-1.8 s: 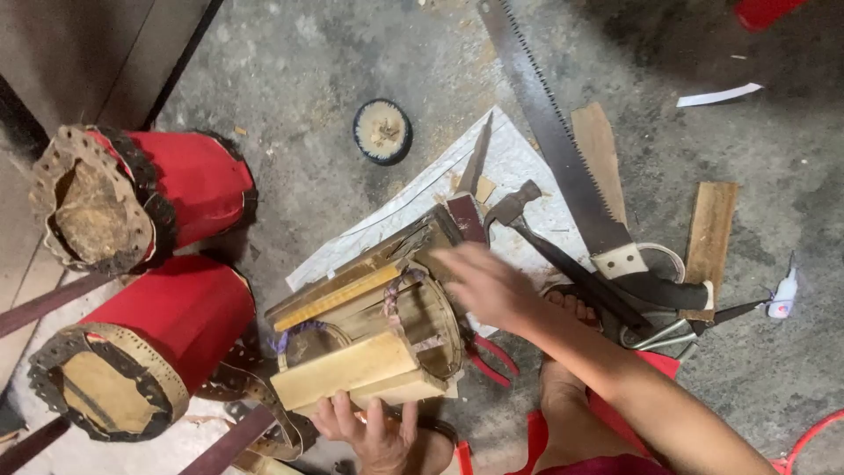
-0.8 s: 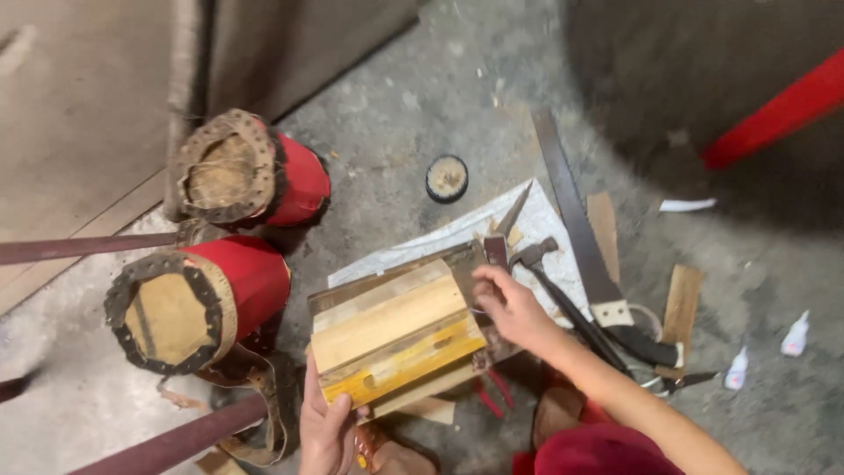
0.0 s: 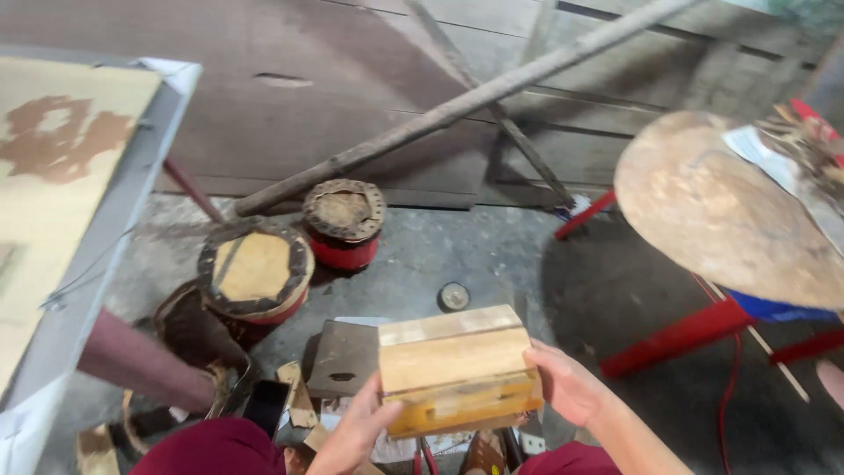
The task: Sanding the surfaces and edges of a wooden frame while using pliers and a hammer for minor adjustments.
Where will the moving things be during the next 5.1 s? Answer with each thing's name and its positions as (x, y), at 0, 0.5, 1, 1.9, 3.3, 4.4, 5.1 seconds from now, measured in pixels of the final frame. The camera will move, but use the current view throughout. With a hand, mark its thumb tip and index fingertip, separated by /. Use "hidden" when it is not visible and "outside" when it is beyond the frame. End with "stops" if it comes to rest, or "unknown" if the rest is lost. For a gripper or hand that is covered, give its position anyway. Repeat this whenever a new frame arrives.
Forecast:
wooden slatted drum frame: (456, 371) (435, 366) (437, 358) (440, 387) (436, 379) (384, 336) (387, 360)
left hand: (403, 399)/(407, 363) (384, 389)/(392, 365) (391, 391)/(394, 370) (376, 380)/(387, 383) (393, 389)/(385, 371) (366, 365)/(351, 344) (365, 383)/(346, 381)
right hand: (521, 351)/(496, 341) (496, 357)/(477, 342) (494, 349)/(475, 329) (486, 356)/(471, 338) (474, 353)/(460, 344) (472, 417)/(458, 416) (480, 354)/(480, 354)

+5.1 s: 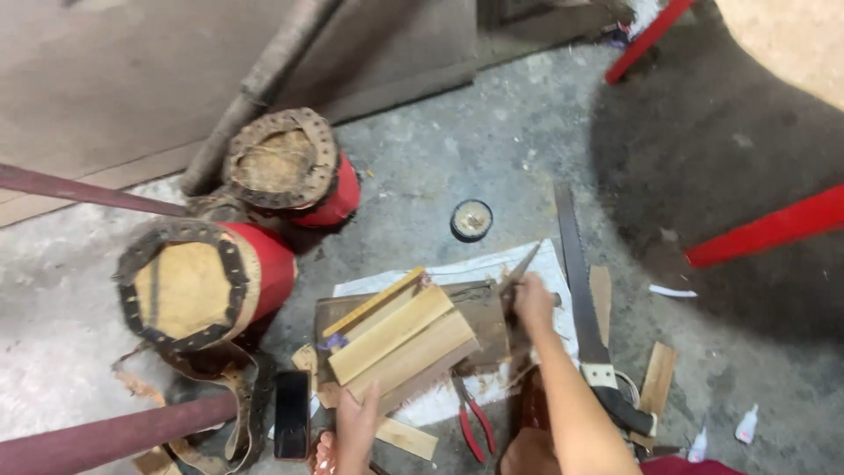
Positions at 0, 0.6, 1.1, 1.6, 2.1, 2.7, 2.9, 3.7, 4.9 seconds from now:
wooden slatted drum frame: (400, 340) (382, 351) (387, 347) (389, 346) (400, 337) (401, 339) (406, 333) (410, 351) (434, 365)
small reddish-brown sanding block: (509, 298) (306, 379) (293, 395) (244, 448) (287, 435) (339, 388) (312, 440) (412, 358) (339, 404)
left hand: (375, 382)/(360, 375) (349, 375)/(353, 360) (348, 374)/(358, 359) (334, 375)/(364, 356) (350, 374)/(381, 357) (347, 374)/(365, 365) (355, 374)/(380, 364) (386, 391)/(395, 362) (383, 364)/(402, 351)
right hand: (521, 286)/(521, 284) (392, 328)/(389, 301) (419, 346)/(417, 315) (387, 392)/(363, 373) (411, 386)/(375, 370) (466, 348)/(425, 324) (421, 419)/(378, 394) (498, 334)/(482, 302) (496, 348)/(474, 320)

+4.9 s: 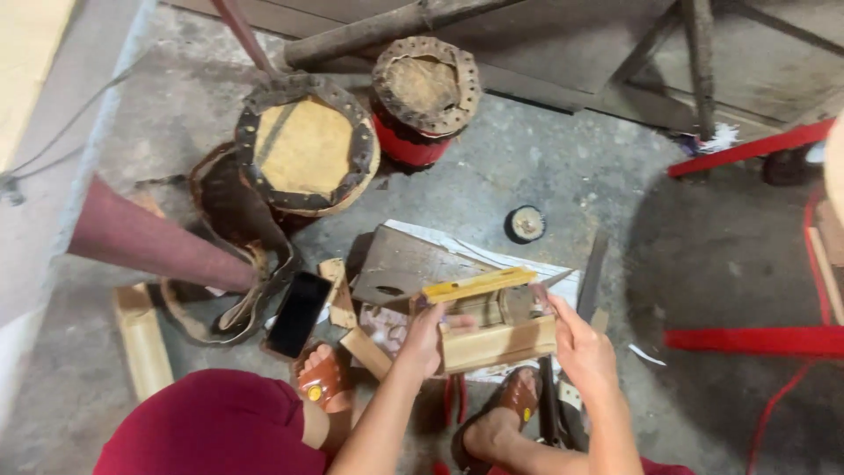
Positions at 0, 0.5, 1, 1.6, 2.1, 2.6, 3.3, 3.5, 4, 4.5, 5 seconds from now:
wooden slatted drum frame: (488, 321) (484, 324) (481, 326) (479, 302) (484, 306) (473, 318) (482, 315) (479, 320) (467, 280) (464, 279) (470, 282)
small reddish-brown sanding block: (542, 298) (486, 287) (523, 284) (516, 286) (470, 314) (517, 256) (462, 298) (523, 281) (557, 272) (437, 291) (468, 275)
left hand: (443, 300)/(458, 297) (444, 314)/(466, 319) (436, 306)/(459, 308) (459, 325)/(452, 293) (466, 332)/(459, 299) (458, 321)/(449, 300) (458, 312)/(441, 290) (465, 326)/(464, 302) (466, 331)/(469, 306) (434, 303)/(434, 296) (428, 304)/(430, 303)
right hand: (565, 327)/(551, 298) (486, 313)/(475, 285) (546, 313)/(521, 279) (512, 306)/(507, 269) (479, 350)/(462, 314) (530, 287)/(511, 256) (456, 326)/(453, 292) (543, 306)/(522, 277) (582, 295)/(566, 272) (439, 327)/(424, 293) (472, 305)/(446, 273)

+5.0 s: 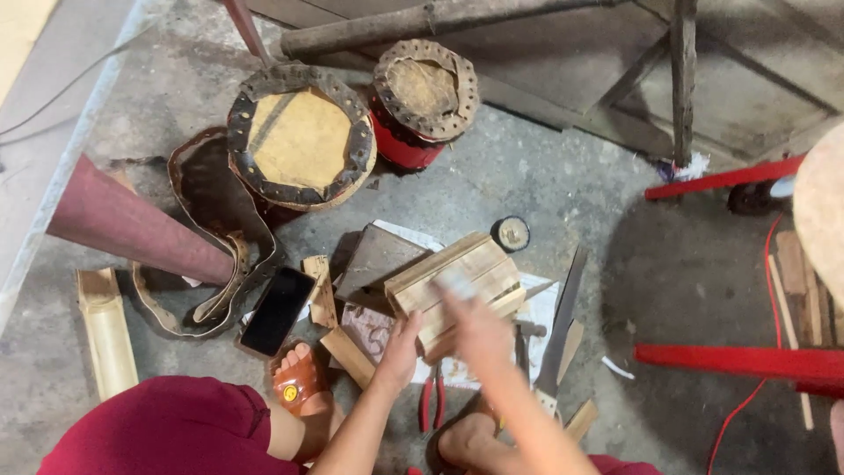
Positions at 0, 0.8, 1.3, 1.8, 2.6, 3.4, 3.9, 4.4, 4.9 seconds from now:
wooden slatted drum frame: (455, 293) (453, 296) (458, 306) (459, 310) (470, 316) (473, 326) (476, 334) (479, 331) (474, 340)
small reddish-brown sanding block: (454, 286) (483, 323) (498, 281) (505, 277) (530, 287) (525, 292) (527, 303) (529, 307) (548, 305)
left hand: (413, 314)/(414, 313) (415, 308)/(409, 308) (421, 316)/(422, 300) (443, 351)/(433, 312) (452, 361)/(445, 327) (461, 356)/(464, 342) (462, 339)/(453, 331) (470, 359)/(474, 338) (429, 335)/(442, 331)
right hand: (456, 316)/(432, 283) (478, 346)/(477, 306) (504, 313)/(498, 282) (504, 310)/(496, 269) (538, 323)/(526, 280) (515, 325)/(513, 291) (540, 344)/(521, 298) (532, 337)/(516, 294) (561, 337)/(548, 300)

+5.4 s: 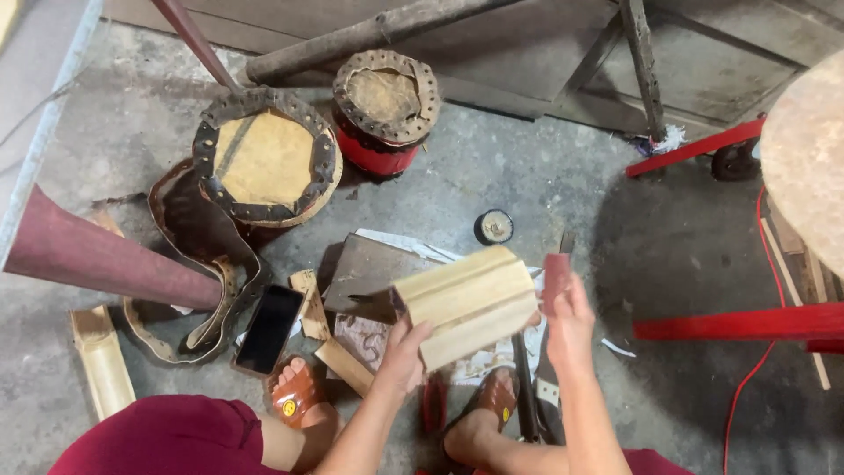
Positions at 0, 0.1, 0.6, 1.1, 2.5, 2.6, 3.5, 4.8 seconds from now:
wooden slatted drum frame: (464, 307) (449, 304) (452, 287) (450, 290) (448, 307) (458, 307) stops
small reddish-brown sanding block: (557, 278) (558, 273) (486, 271) (482, 279) (509, 274) (498, 286) (425, 317) (447, 300)
left hand: (432, 323)/(431, 301) (428, 323)/(424, 301) (414, 320)/(406, 302) (393, 321)/(396, 309) (435, 349)/(427, 319) (442, 347)/(433, 315) (438, 342)/(440, 335) (460, 348)/(454, 322)
right hand: (557, 294)/(559, 269) (560, 287)/(560, 269) (492, 288)/(470, 267) (481, 299)/(465, 282) (513, 303)/(497, 266) (495, 310)/(482, 283) (432, 338)/(416, 319) (457, 320)/(432, 301)

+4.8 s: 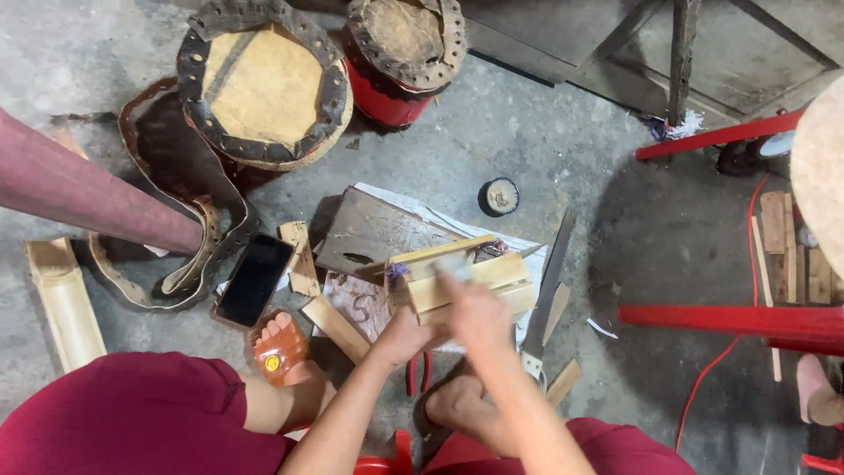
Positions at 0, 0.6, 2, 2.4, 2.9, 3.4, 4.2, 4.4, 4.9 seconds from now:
small reddish-brown sanding block: (450, 270) (499, 276) (442, 298) (553, 274) (549, 269) (486, 290) (530, 269) (495, 257) (453, 267)
left hand: (459, 322)/(454, 294) (448, 320)/(444, 301) (428, 270)/(420, 270) (426, 292)/(425, 280) (439, 328)/(428, 304) (439, 320)/(439, 272) (402, 257)/(424, 272) (418, 267)/(423, 267) (414, 268)/(417, 274)
right hand: (458, 292)/(434, 270) (497, 298)/(486, 283) (443, 326)/(424, 289) (548, 291)/(559, 268) (553, 288)/(556, 265) (490, 318)/(474, 289) (528, 282)/(536, 262) (478, 280)/(483, 245) (426, 294)/(434, 259)

